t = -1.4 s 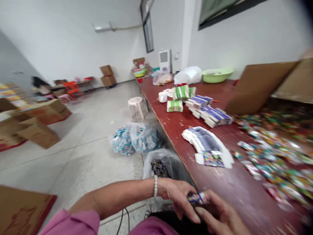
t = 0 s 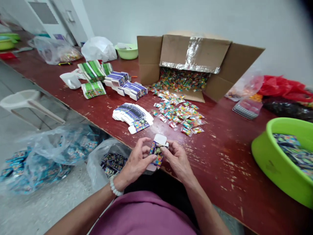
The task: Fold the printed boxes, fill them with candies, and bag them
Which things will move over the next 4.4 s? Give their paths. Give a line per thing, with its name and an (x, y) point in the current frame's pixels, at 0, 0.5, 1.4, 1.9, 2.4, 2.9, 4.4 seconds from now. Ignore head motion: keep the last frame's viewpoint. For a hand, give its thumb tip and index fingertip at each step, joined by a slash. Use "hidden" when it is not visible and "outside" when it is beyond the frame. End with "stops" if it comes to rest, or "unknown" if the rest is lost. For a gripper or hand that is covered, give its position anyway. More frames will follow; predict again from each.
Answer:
purple printed candy box: (156, 153) (160, 158) (157, 163) (157, 163) (160, 158) (153, 154) (163, 160)
small clear candy packet: (186, 132) (186, 132) (186, 132) (186, 132) (187, 130) (188, 135) (176, 153)
left hand: (157, 156)/(153, 141) (163, 154)/(160, 146) (157, 146)/(164, 158) (158, 147)/(167, 156) (163, 153)/(163, 149) (154, 153)/(153, 145) (167, 166)/(170, 159)
right hand: (162, 148)/(162, 144) (165, 149)/(164, 146) (165, 150)/(164, 154) (165, 151)/(163, 154) (189, 132)/(189, 130) (190, 135)/(192, 135) (182, 151)/(176, 151)

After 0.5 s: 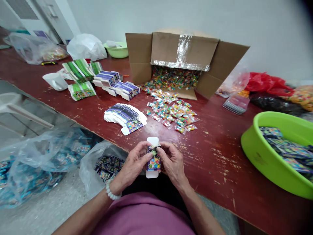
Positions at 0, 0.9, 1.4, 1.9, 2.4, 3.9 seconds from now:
purple printed candy box: (153, 159) (150, 164) (150, 164) (153, 158) (147, 154) (157, 161)
small clear candy packet: (180, 130) (180, 130) (180, 130) (180, 128) (182, 133) (169, 153)
left hand: (156, 154)/(153, 146) (150, 147)/(158, 158) (151, 148)/(161, 156) (157, 153)/(157, 149) (148, 153)/(147, 145) (161, 166)/(164, 159)
right hand: (158, 149)/(157, 146) (158, 150)/(157, 154) (158, 152)/(157, 155) (182, 130)/(182, 128) (183, 133)/(185, 133) (175, 150)/(169, 150)

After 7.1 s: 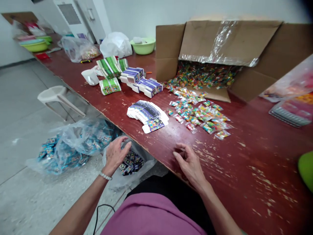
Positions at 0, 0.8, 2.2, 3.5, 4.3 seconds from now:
purple printed candy box: (155, 124) (160, 127) (170, 149) (174, 145) (181, 151)
left hand: (131, 141)/(131, 138) (151, 130)/(146, 120) (177, 170)/(178, 166) (180, 158)/(179, 154) (174, 158)/(173, 153)
right hand: (174, 152)/(175, 144) (172, 125)/(174, 128) (173, 151)/(171, 143) (176, 149)/(173, 145) (174, 159)/(175, 166)

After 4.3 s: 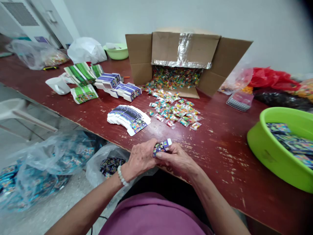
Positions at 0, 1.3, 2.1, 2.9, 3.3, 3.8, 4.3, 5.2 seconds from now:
purple printed candy box: (161, 147) (160, 158) (159, 157) (160, 157) (162, 151) (160, 148) (167, 161) (163, 162)
small clear candy packet: (195, 125) (195, 125) (195, 125) (195, 125) (196, 127) (178, 143) (176, 146) hidden
left hand: (157, 155)/(156, 150) (161, 148)/(160, 147) (159, 138)/(168, 142) (165, 148)/(165, 141) (165, 148)/(159, 141) (160, 146)/(152, 142) (170, 166)/(170, 157) (166, 148)/(171, 150)
right hand: (155, 155)/(157, 162) (163, 146)/(164, 142) (164, 144)/(164, 147) (168, 145)/(166, 145) (195, 125)/(197, 123) (185, 142)/(185, 139) (181, 144)/(183, 143) (170, 151)/(167, 148)

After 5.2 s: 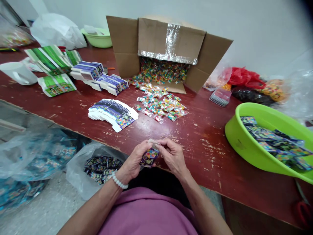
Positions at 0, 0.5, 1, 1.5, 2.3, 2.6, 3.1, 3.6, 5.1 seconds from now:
purple printed candy box: (150, 157) (147, 156) (141, 156) (113, 153) hidden hidden hidden hidden hidden
purple printed candy box: (125, 121) (125, 121) (125, 121) (125, 121) (125, 121) (123, 123) (129, 136) (133, 156) (133, 145)
left hand: (153, 143)/(157, 145) (148, 137)/(156, 143) (145, 141)/(152, 141) (112, 139)/(121, 137) (100, 144)/(99, 140) (117, 129)/(112, 122) (118, 130)/(118, 126) (135, 163)/(146, 157) (141, 148)/(140, 148)
right hand: (156, 145)/(153, 143) (152, 147)/(151, 146) (148, 152)/(145, 150) (116, 149)/(118, 132) (131, 122)/(133, 117) (131, 122)/(136, 119) (138, 124)/(141, 124) (140, 138)/(139, 132) (140, 147)/(136, 137)

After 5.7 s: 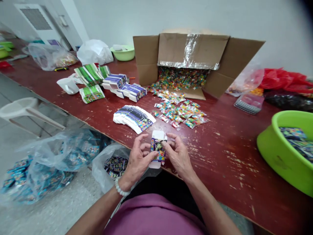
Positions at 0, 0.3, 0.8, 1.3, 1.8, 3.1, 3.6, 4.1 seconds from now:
purple printed candy box: (157, 150) (158, 155) (159, 158) (158, 158) (156, 157) (152, 148) (163, 163) (160, 160)
small clear candy packet: (175, 124) (175, 124) (175, 124) (175, 124) (175, 124) (172, 148) (168, 153) hidden
left hand: (158, 152)/(149, 136) (159, 152)/(157, 142) (157, 145)/(160, 145) (157, 140)/(168, 152) (157, 140)/(164, 141) (152, 146)/(148, 142) (168, 167)/(168, 159) (160, 147)/(168, 152)
right hand: (163, 142)/(165, 137) (164, 143)/(163, 144) (164, 145)/(163, 146) (161, 147)/(160, 147) (162, 148)/(158, 149) (177, 146)/(176, 142) (171, 148)/(168, 145) (170, 150)/(169, 144)

